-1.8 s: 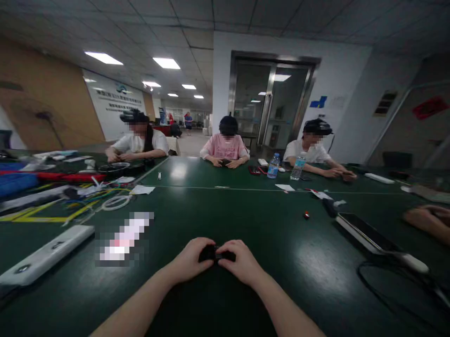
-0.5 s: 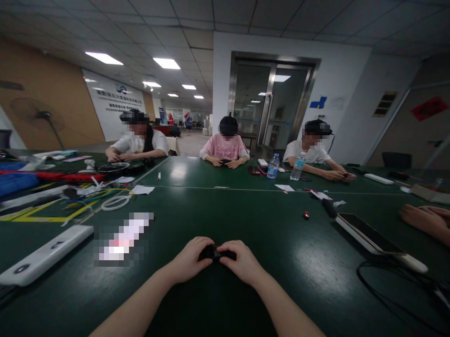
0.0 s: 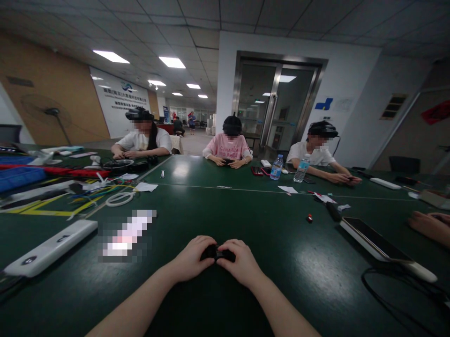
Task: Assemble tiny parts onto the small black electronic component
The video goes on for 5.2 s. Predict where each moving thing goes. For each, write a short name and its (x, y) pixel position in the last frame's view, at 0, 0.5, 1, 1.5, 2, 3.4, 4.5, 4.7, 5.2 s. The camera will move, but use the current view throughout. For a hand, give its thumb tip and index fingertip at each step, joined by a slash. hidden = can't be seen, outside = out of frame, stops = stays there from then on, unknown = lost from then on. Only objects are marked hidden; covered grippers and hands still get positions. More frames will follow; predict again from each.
tiny dark metal-tipped plug: (222, 254) (223, 254) (223, 253) (232, 246) (244, 240) (244, 244) (222, 255) stops
right hand: (219, 262)/(217, 251) (220, 262)/(219, 253) (221, 259)/(219, 252) (231, 251)/(229, 241) (241, 244)/(240, 237) (241, 249)/(239, 240) (219, 261)/(217, 253) (219, 262)/(217, 253) (223, 260)/(219, 250)

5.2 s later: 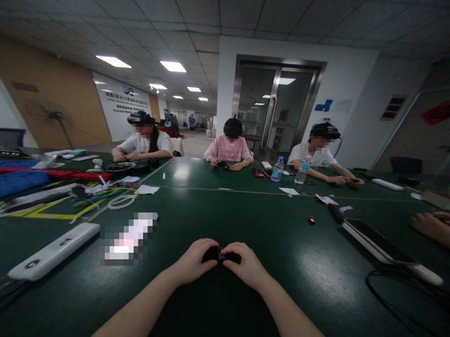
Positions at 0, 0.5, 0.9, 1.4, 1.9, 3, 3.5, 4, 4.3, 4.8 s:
tiny dark metal-tipped plug: (226, 256) (227, 255) (227, 256) (226, 256) (226, 256) (225, 255) (224, 255) (226, 253) (229, 248) (242, 242)
right hand: (226, 263)/(221, 253) (226, 262)/(221, 252) (227, 263)/(222, 253) (226, 265)/(222, 252) (225, 262)/(222, 254) (225, 262)/(223, 254) (222, 264)/(221, 254) (223, 260)/(222, 252) (226, 255)/(225, 247) (239, 247)/(238, 238)

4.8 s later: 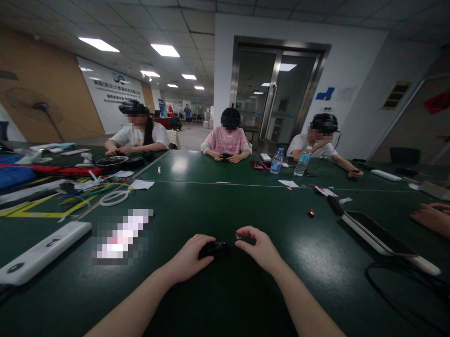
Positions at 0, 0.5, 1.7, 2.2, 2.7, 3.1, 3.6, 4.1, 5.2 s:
tiny dark metal-tipped plug: (240, 238) (250, 234) (253, 233) (250, 234) (249, 235) (248, 236) (248, 237) (243, 240) (222, 252)
right hand: (237, 243)/(236, 234) (246, 238)/(245, 228) (248, 237)/(248, 230) (246, 238)/(246, 231) (245, 240)/(244, 232) (245, 241)/(244, 233) (244, 242)/(243, 234) (240, 246)/(238, 236) (218, 259)/(217, 250)

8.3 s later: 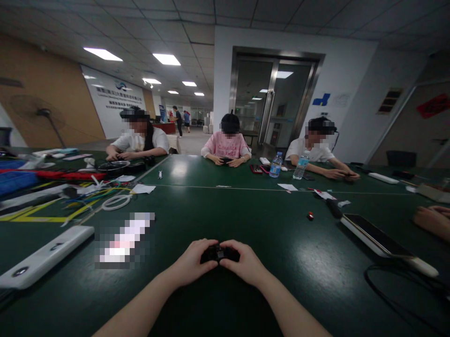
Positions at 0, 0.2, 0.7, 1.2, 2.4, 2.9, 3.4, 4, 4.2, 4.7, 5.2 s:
tiny dark metal-tipped plug: (224, 253) (224, 255) (223, 256) (225, 253) (250, 235) (250, 236) (229, 251) (222, 256) stops
right hand: (222, 263)/(219, 247) (222, 263)/(219, 250) (222, 264)/(220, 254) (221, 262)/(220, 252) (247, 241)/(246, 229) (247, 241)/(246, 231) (227, 259)/(224, 250) (221, 265)/(217, 255) (223, 262)/(217, 251) (224, 266)/(219, 255) (224, 264)/(218, 252)

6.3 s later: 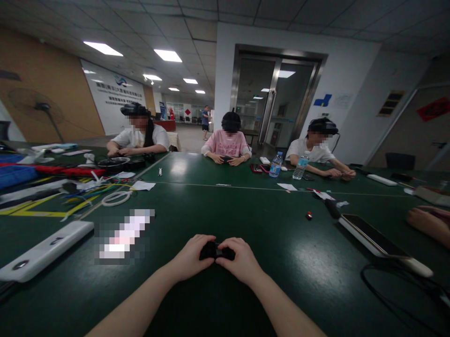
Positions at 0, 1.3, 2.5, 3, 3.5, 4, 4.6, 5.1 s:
tiny dark metal-tipped plug: (221, 252) (222, 251) (224, 246) (231, 241) (240, 236) (247, 231) stops
right hand: (218, 261)/(218, 249) (220, 258)/(219, 251) (223, 253)/(221, 245) (231, 247)/(229, 235) (240, 240)/(237, 229) (245, 235)/(243, 228) stops

